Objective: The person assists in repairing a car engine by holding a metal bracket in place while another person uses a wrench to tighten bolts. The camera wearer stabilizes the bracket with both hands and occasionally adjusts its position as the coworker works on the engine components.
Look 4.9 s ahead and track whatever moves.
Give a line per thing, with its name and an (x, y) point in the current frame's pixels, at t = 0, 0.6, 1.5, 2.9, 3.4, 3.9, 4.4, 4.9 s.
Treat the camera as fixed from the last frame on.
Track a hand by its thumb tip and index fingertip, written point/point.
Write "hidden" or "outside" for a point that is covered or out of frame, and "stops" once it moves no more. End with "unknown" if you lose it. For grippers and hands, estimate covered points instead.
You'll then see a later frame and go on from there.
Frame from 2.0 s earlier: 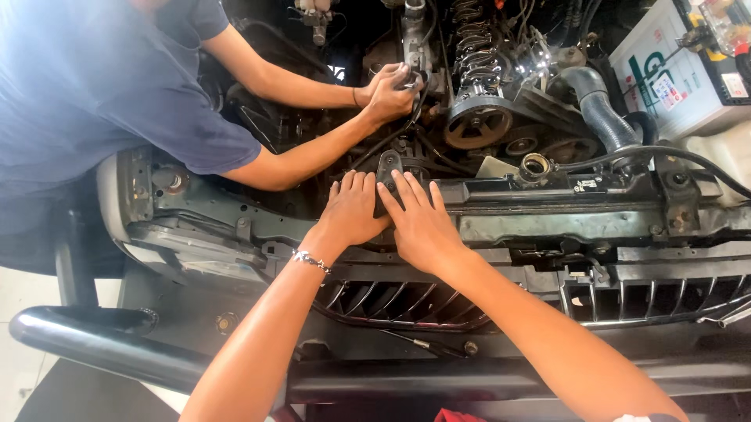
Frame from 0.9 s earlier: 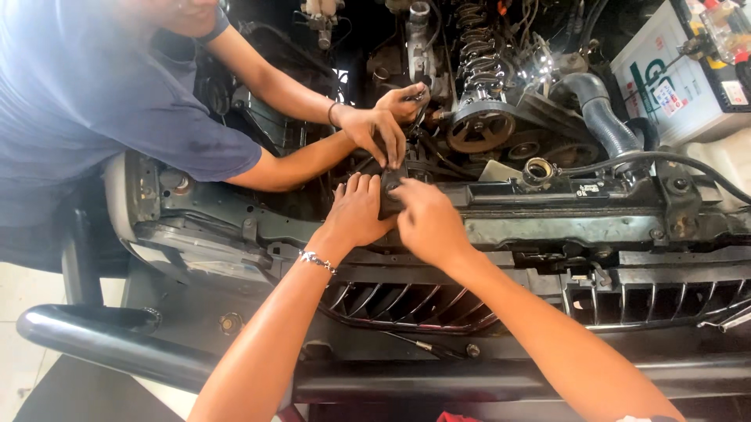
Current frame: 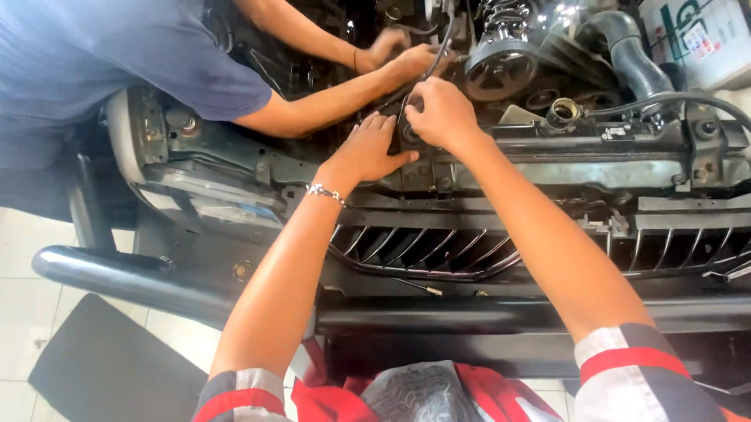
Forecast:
small dark metal engine part: (481, 293) hidden hidden hidden (399, 345) (389, 353) (395, 351) (396, 347)
left hand: (415, 159)/(391, 115) (530, 174)/(531, 138) (552, 289)/(522, 277) (472, 371)/(485, 341) (324, 360)/(326, 352) (314, 295)/(313, 273) (337, 293)/(344, 280) (338, 283)/(348, 268)
right hand: (410, 111)/(412, 107) (644, 198)/(623, 200) (486, 307)/(479, 286) (456, 334)/(450, 327) (402, 336)/(388, 330) (391, 337)/(374, 339) (395, 339)/(379, 336) (399, 336)/(383, 332)

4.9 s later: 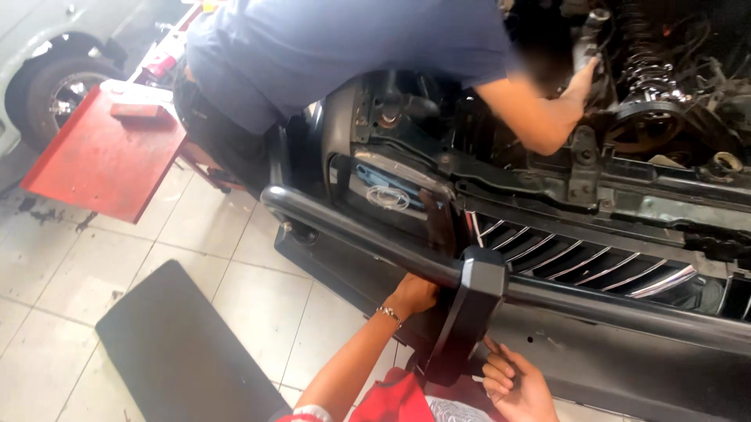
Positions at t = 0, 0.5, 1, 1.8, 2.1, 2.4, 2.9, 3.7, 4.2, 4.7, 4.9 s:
small dark metal engine part: (502, 359) (512, 378) outside outside outside outside outside outside outside hidden hidden
left hand: (436, 291)/(447, 279) (428, 279)/(431, 265) (491, 336)/(497, 327) outside outside outside outside outside outside outside outside
right hand: (506, 348)/(489, 342) (513, 367)/(497, 358) (586, 405)/(571, 380) outside outside outside outside outside outside outside outside

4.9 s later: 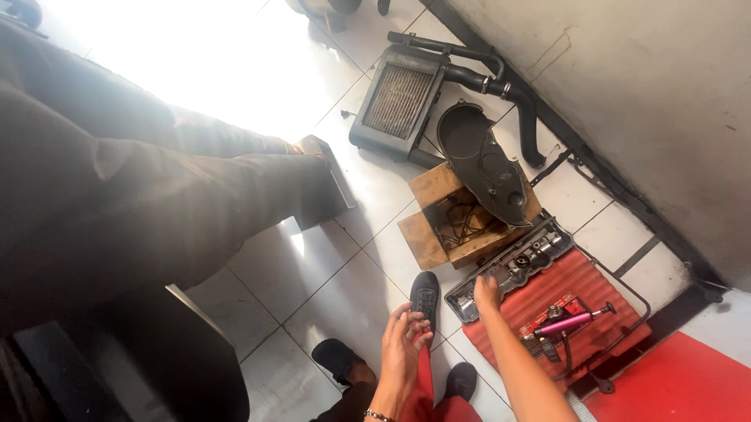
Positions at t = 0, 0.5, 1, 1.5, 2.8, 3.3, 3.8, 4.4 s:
left hand: (403, 314)/(411, 303) (390, 322)/(398, 311) (393, 337)/(400, 325) outside/(339, 410) outside outside outside outside
right hand: (480, 275)/(489, 277) (503, 333)/(503, 337) (479, 307)/(468, 303) (398, 378)/(397, 377) outside outside outside outside

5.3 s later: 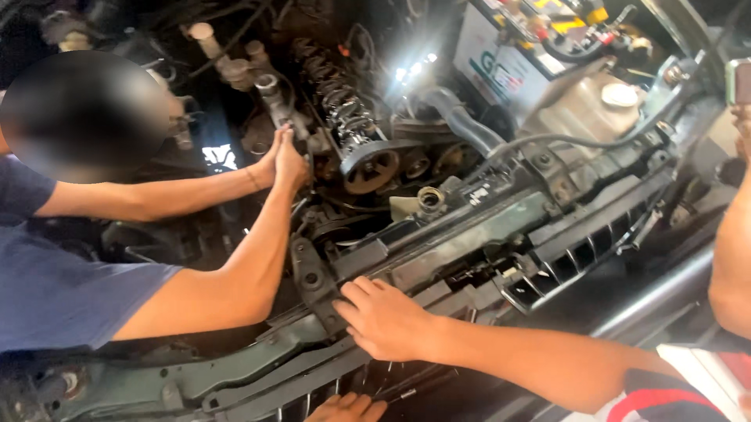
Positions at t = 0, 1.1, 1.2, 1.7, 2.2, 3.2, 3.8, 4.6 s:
left hand: outside/(378, 406) (371, 397)/(371, 355) (371, 398)/(370, 358) (372, 397)/(372, 355) (373, 398)/(373, 356) stops

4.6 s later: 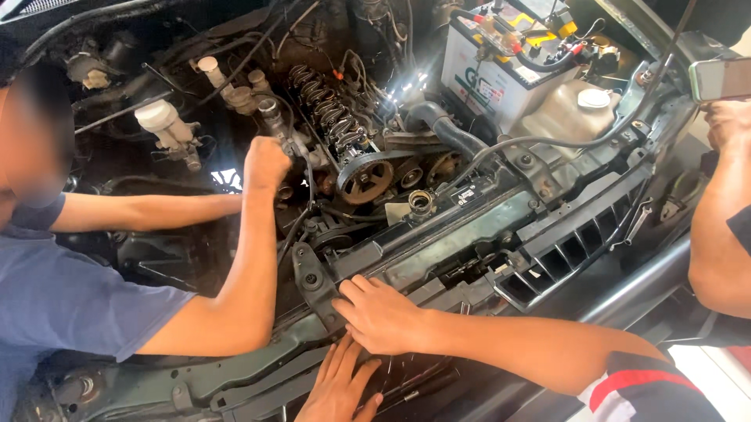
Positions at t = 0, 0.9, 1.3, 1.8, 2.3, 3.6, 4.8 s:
left hand: (377, 398)/(374, 363) (380, 395)/(375, 364) (379, 398)/(374, 364) (366, 372)/(361, 341) (333, 337)/(316, 295) (343, 351)/(323, 302) (343, 351)/(325, 301)
right hand: (351, 333)/(338, 307) (352, 332)/(341, 310) (352, 334)/(341, 310) (350, 324)/(343, 308) (345, 263)/(338, 241) (342, 267)/(341, 252) (344, 268)/(341, 249)

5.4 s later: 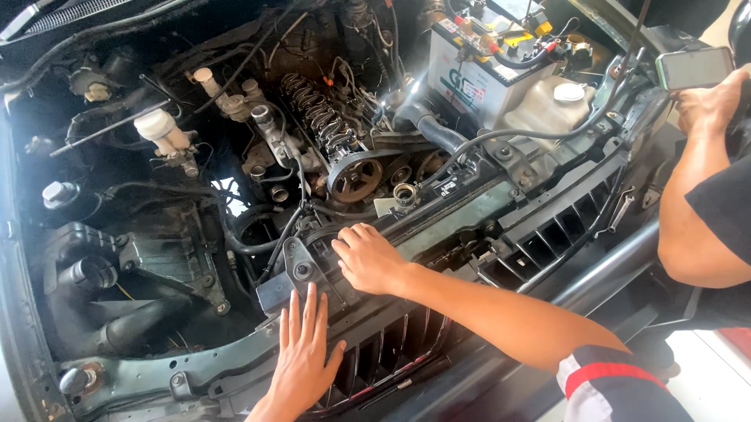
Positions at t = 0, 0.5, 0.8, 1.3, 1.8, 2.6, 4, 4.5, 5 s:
left hand: (341, 345)/(322, 295) (342, 345)/(323, 295) (342, 345)/(323, 295) (319, 323)/(301, 284) (285, 310)/(254, 278) (289, 309)/(257, 276) (243, 299)/(222, 287) (218, 302)/(204, 311) (221, 304)/(208, 312)
right hand: (341, 265)/(338, 245) (341, 265)/(339, 245) (342, 265)/(338, 246) (344, 268)/(337, 244) (346, 269)/(338, 245) (348, 269)/(340, 245) (338, 254)/(331, 242) (349, 246)/(351, 240) (344, 246)/(346, 239)

